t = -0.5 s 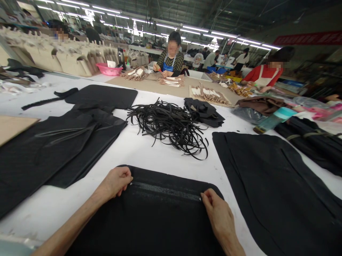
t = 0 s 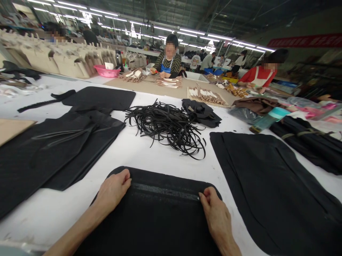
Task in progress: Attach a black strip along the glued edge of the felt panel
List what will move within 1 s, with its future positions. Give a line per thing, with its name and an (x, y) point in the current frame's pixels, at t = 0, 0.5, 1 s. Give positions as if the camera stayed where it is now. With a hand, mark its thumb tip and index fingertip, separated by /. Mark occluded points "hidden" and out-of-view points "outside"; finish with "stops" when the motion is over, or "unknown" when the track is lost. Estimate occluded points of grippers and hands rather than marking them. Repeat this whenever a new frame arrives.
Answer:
left hand: (128, 179)/(126, 183) (129, 179)/(129, 182) (134, 181)/(142, 176)
right hand: (203, 194)/(205, 199) (203, 195)/(204, 202) (212, 195)/(208, 191)

